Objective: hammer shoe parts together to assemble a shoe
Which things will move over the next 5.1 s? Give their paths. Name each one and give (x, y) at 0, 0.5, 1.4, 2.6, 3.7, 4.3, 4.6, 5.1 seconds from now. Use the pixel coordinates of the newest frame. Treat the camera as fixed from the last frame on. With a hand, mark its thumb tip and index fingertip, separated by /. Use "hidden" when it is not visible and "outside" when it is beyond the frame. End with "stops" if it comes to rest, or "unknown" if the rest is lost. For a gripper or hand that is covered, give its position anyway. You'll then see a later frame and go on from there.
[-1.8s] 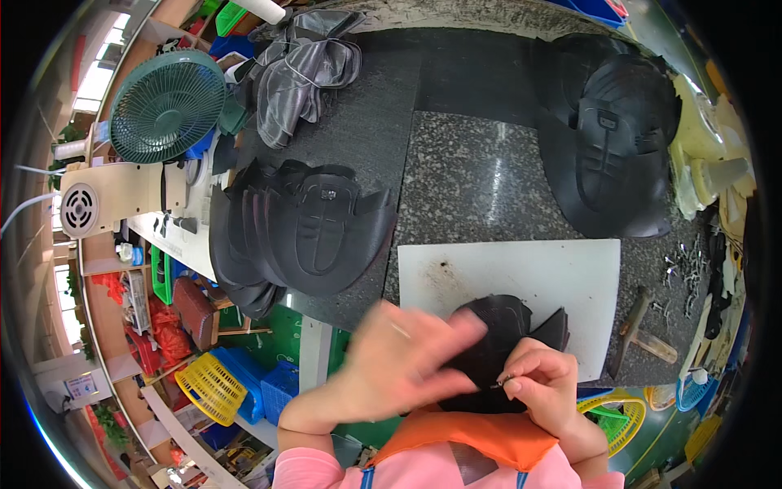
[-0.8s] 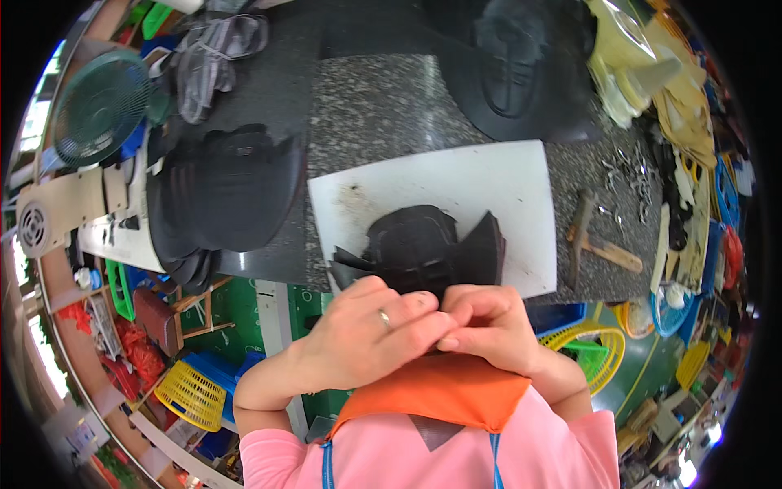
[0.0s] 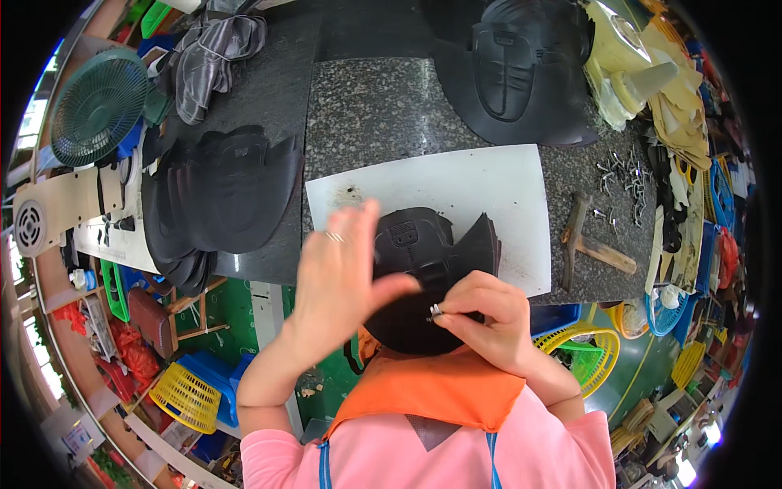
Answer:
wooden-handled hammer: (586, 246) (586, 246) (586, 246) (586, 246) (583, 208) (540, 161) (589, 220) (632, 227)
dark leather shoe upper: (422, 271) (434, 288) (462, 290) (597, 144) (540, 163) (526, 144) (544, 160) (495, 172)
small metal punch tool: hidden (364, 277) (368, 267) (535, 228) hidden hidden hidden hidden
small pronged metal ornament: (435, 313) (447, 297) (443, 273) hidden hidden hidden hidden hidden
left hand: (401, 272)/(383, 235) (413, 267)/(416, 258) (413, 259)/(430, 253) (522, 220)/(552, 219) (490, 230)/(503, 218) (489, 225)/(503, 211) (496, 215)/(509, 205) (514, 247)/(533, 238)
right hand: (435, 322)/(440, 312) (444, 312)/(448, 294) (584, 216)/(605, 197) (570, 265)/(583, 235) (563, 227)/(561, 208) (539, 195)/(555, 185) (573, 236)/(575, 217) (614, 244)/(614, 228)

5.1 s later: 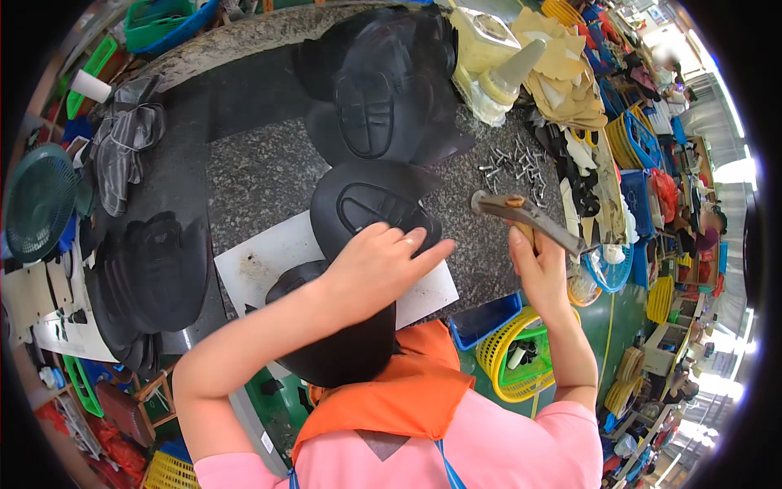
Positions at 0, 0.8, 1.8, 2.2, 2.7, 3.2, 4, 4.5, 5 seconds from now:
wooden-handled hammer: (519, 214) (454, 249) (480, 257) stops
dark leather shoe upper: (370, 208) (371, 216) (360, 216) (290, 217) (263, 225) (164, 275) stops
small metal punch tool: hidden hidden hidden (222, 208) (244, 274) (281, 352) (334, 340) (329, 366) (323, 395)
small pronged metal ornament: hidden (418, 245) (405, 236) (338, 217) (313, 211) (251, 218) (157, 233) stops
small pronged metal ornament: hidden hidden hidden hidden hidden (370, 286) (362, 320) (357, 334) (352, 349)
left hand: (407, 269)/(425, 255) (384, 281)/(407, 260) (328, 192)/(323, 160) (245, 208)/(242, 191) (208, 224)/(199, 204) (296, 337)/(265, 309) (358, 329)/(346, 326) (366, 388)/(379, 371) (344, 367)/(350, 342)
right hand: (510, 235)/(507, 220) (451, 266)/(462, 258) (478, 268)/(477, 247) (498, 215)/(504, 203) (498, 204)/(500, 198) (383, 284)/(377, 281) (360, 316)/(362, 308) (371, 390)/(380, 381) (350, 372)/(361, 362)

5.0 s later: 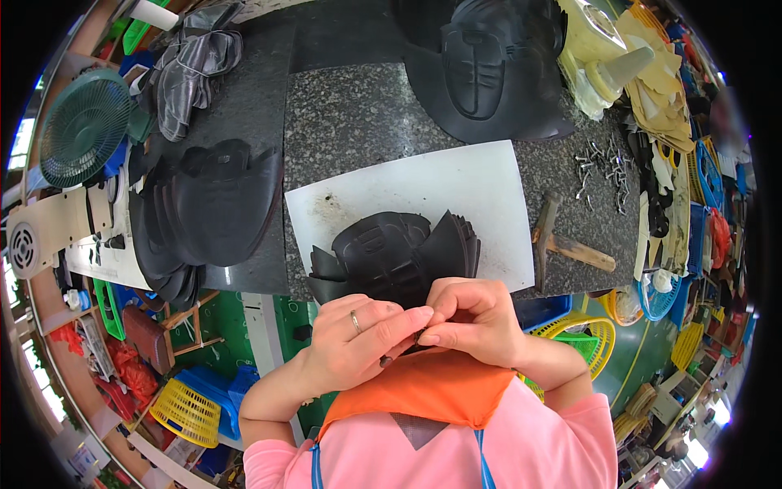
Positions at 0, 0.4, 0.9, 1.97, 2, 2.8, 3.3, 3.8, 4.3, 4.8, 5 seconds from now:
dark leather shoe upper: (393, 267) (393, 267) (405, 287) (440, 271) (438, 270) (469, 121) stops
dark leather shoe upper: hidden hidden (398, 257) (398, 257) (398, 257) (398, 257) (398, 257) (398, 257) (398, 257) (398, 257) (406, 285)
small metal punch tool: (385, 362) (379, 366) (337, 275) (364, 240) (363, 238) (457, 298) (415, 286) (420, 326) (407, 351) (372, 271) (360, 243)
small pronged metal ornament: (425, 317) (419, 330) (423, 300) (433, 258) (433, 257) hidden hidden hidden hidden hidden hidden
small pronged metal ornament: hidden hidden hidden hidden hidden hidden (464, 291) (448, 293) (444, 318) (426, 300) (425, 282)
left hand: (412, 335)/(430, 310) (405, 332)/(417, 306) (380, 265)/(375, 244) (400, 244)/(413, 235) (401, 243)/(412, 231) (469, 289)/(486, 258) (453, 296)/(449, 293) (449, 290)/(459, 271) (435, 316)/(447, 298) (384, 256)/(371, 214) (379, 245)/(366, 231)
right hand: (420, 343)/(433, 333) (417, 337)/(427, 328) (422, 310)/(425, 295) (580, 238)/(592, 211) (583, 232)/(595, 207) (535, 236)/(533, 231) (470, 294)/(475, 282) (458, 284)/(457, 285) (449, 317)/(448, 319) (430, 308)/(431, 301) (429, 298)/(427, 289)

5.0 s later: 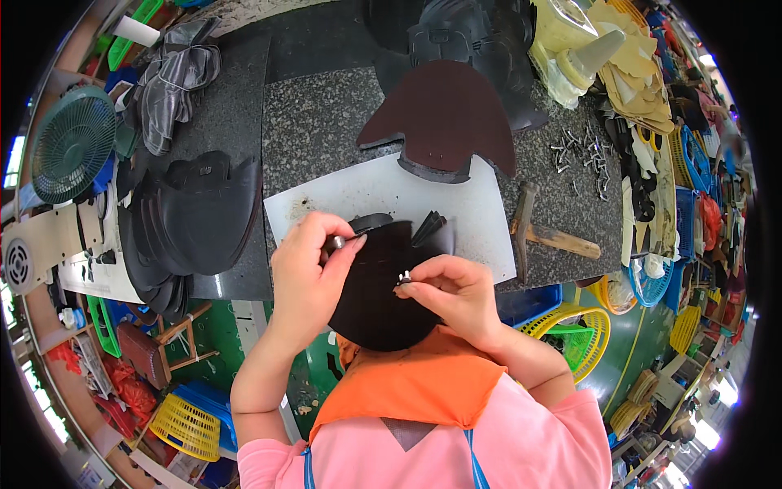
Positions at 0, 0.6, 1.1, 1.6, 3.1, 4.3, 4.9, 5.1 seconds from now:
dark leather shoe upper: (381, 281) (410, 284) (432, 259) (422, 88) (445, 117) stops
dark leather shoe upper: hidden (377, 266) (377, 266) (377, 266) (377, 266) (377, 266) (386, 277) (391, 279)
dark leather shoe upper: hidden hidden hidden hidden hidden hidden (441, 216) (450, 202)
small metal punch tool: (336, 243) (341, 271) (356, 295) (339, 113) (421, 295) hidden hidden (323, 265)
small pronged metal ornament: (403, 279) (425, 292) (430, 280) hidden hidden hidden hidden hidden
small pronged metal ornament: hidden hidden hidden hidden (451, 278) (423, 327) (396, 275) (403, 274)
left hand: (356, 244)/(342, 231) (391, 273)/(404, 256) (397, 294)/(409, 282) (396, 92)/(405, 73) (444, 296)/(442, 286) (405, 331)/(414, 311) (360, 255)/(358, 246) (355, 249)/(353, 246)
right hand: (408, 294)/(406, 285) (423, 300)/(428, 289) (420, 290)/(444, 278) (569, 200)/(572, 185) (452, 283)/(450, 274) (422, 331)/(432, 321) (401, 283)/(405, 273) (403, 283)/(408, 272)

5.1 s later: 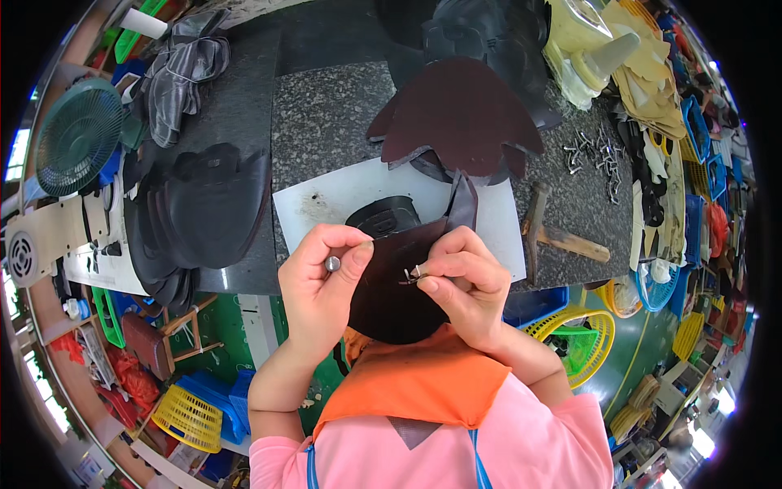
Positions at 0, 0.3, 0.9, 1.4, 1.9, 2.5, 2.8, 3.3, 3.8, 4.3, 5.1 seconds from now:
dark leather shoe upper: (401, 279) (399, 280) (410, 280) (409, 280) (387, 231) (329, 136) (316, 71) (429, 101) stops
dark leather shoe upper: (463, 202) (455, 204) (472, 214) (451, 194) (481, 245) (454, 176) (431, 167) (423, 192) (421, 249) (399, 235) (399, 235)
small metal punch tool: (332, 263) (330, 280) (336, 292) (339, 256) (282, 212) (202, 97) outside (347, 184) (412, 293) (406, 295) (365, 266)
small pronged metal ornament: (413, 274) (409, 280) (418, 280) (411, 265) (355, 210) (318, 108) (316, 2) hidden hidden hidden hidden
small pronged metal ornament: hidden hidden hidden hidden hidden hidden hidden (564, 152) (465, 249) (439, 277) (409, 250)
left hand: (366, 247)/(363, 244) (361, 249)/(354, 248) (373, 269)/(373, 267) (368, 247)/(375, 250) (310, 194)/(309, 196) (263, 76)/(255, 86) outside (412, 252)/(422, 190) (437, 304)/(436, 280) (430, 286)/(431, 276) (400, 256)/(396, 243)
right hand: (413, 282)/(419, 271) (409, 289)/(416, 276) (413, 285)/(428, 278) (421, 269)/(451, 217) (572, 201)/(579, 179) (577, 169)/(577, 162) (485, 189)/(484, 179) (570, 162)/(571, 155) (481, 247)/(471, 230) (443, 278)/(439, 273) (423, 258)/(415, 258)

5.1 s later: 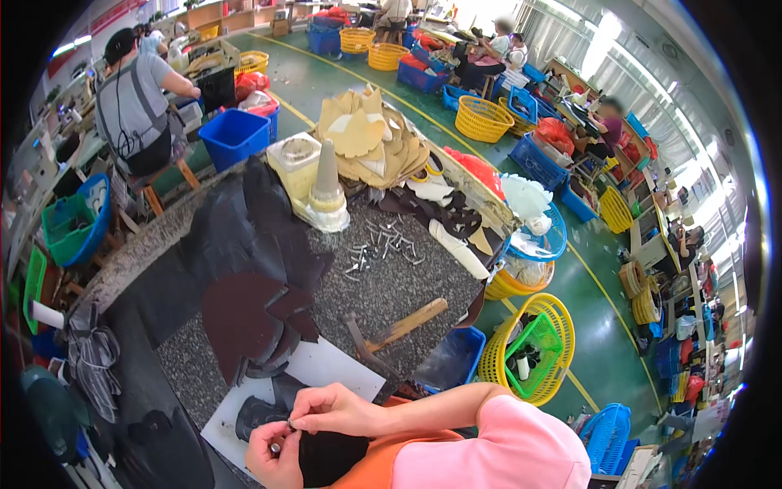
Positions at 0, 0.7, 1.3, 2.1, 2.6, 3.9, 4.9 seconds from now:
dark leather shoe upper: (287, 416) (287, 416) (287, 416) (299, 435) (305, 456) (311, 453) (317, 439)
small metal punch tool: (275, 449) (284, 456) hidden hidden hidden (283, 465) (278, 439)
small pronged metal ornament: (291, 424) hidden hidden (311, 425) (312, 451) (316, 441) (309, 429)
left hand: (291, 430)/(281, 425) (303, 439)/(296, 441) (314, 446)/(302, 451) (292, 457)/(260, 444) (299, 457)/(290, 442) (308, 452)/(295, 440) (300, 437)/(297, 425)
right hand: (298, 425)/(297, 426) (300, 435)/(299, 432) (308, 441)/(305, 436) (318, 423)/(312, 417) (323, 446)/(314, 446) (320, 441)/(313, 429) (323, 421)/(313, 402)

